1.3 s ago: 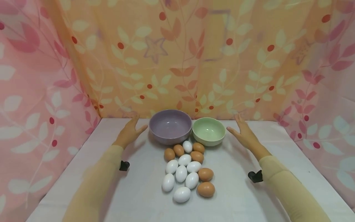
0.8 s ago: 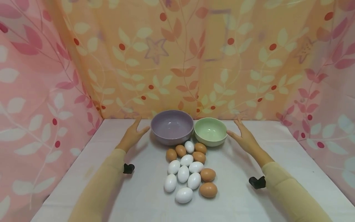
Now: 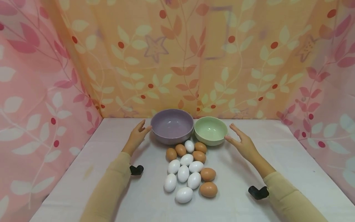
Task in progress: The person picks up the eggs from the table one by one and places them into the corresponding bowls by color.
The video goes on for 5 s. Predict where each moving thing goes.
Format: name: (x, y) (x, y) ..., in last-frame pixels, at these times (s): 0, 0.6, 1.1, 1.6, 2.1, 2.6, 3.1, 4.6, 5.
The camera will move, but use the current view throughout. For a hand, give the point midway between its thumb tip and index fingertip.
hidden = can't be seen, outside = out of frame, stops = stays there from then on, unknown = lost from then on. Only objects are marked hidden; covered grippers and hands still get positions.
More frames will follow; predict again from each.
right hand: (228, 131) (226, 136) (223, 142) (222, 149) (217, 155) (213, 163) (211, 166) (206, 173) (207, 172)

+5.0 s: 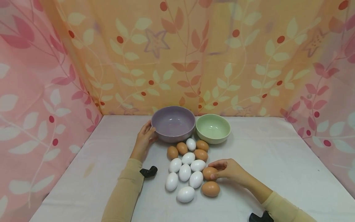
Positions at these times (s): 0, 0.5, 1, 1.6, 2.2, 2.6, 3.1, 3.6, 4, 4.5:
brown egg: (210, 173) (211, 168) (210, 158) (208, 144) (208, 132) (208, 129) stops
right hand: (209, 172) (210, 166) (209, 157) (208, 142) (208, 130) (207, 127) (205, 126) (205, 125) (204, 128) (204, 130)

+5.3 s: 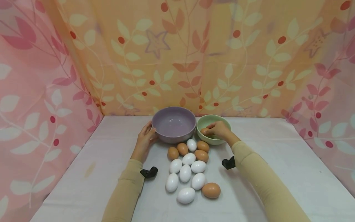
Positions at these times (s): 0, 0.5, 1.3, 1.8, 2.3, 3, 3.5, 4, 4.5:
brown egg: (211, 191) (211, 191) (211, 191) (211, 191) (211, 191) (211, 190) (210, 190) (212, 172) (212, 147)
right hand: (204, 131) (206, 127) (210, 148) (214, 167) (214, 179) (212, 187) (212, 189) (214, 172) (215, 146)

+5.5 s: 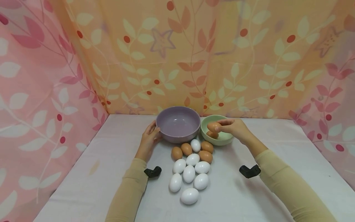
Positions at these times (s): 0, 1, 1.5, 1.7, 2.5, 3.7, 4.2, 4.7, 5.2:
right hand: (216, 125) (215, 121) (213, 124) (212, 124) (214, 124) (213, 144) (211, 150) (210, 153) (208, 155)

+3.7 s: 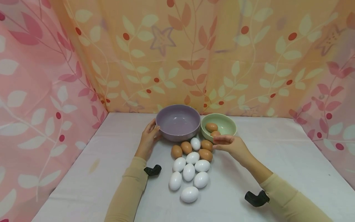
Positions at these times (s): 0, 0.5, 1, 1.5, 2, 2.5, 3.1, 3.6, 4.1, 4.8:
brown egg: (205, 155) (205, 155) (205, 155) (205, 155) (205, 154) (205, 155) (209, 144) (211, 129) (210, 126) (208, 126)
right hand: (213, 143) (211, 149) (210, 152) (208, 154) (207, 155) (207, 155) (212, 142) (213, 129) (213, 124) (210, 125)

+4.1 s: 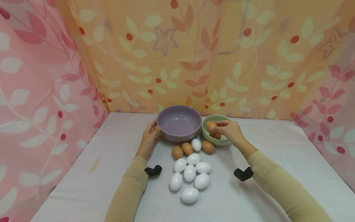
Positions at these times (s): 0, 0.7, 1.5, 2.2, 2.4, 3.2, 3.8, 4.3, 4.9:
right hand: (214, 125) (211, 126) (211, 129) (212, 126) (213, 127) (211, 152) (206, 162) (204, 164) (203, 166)

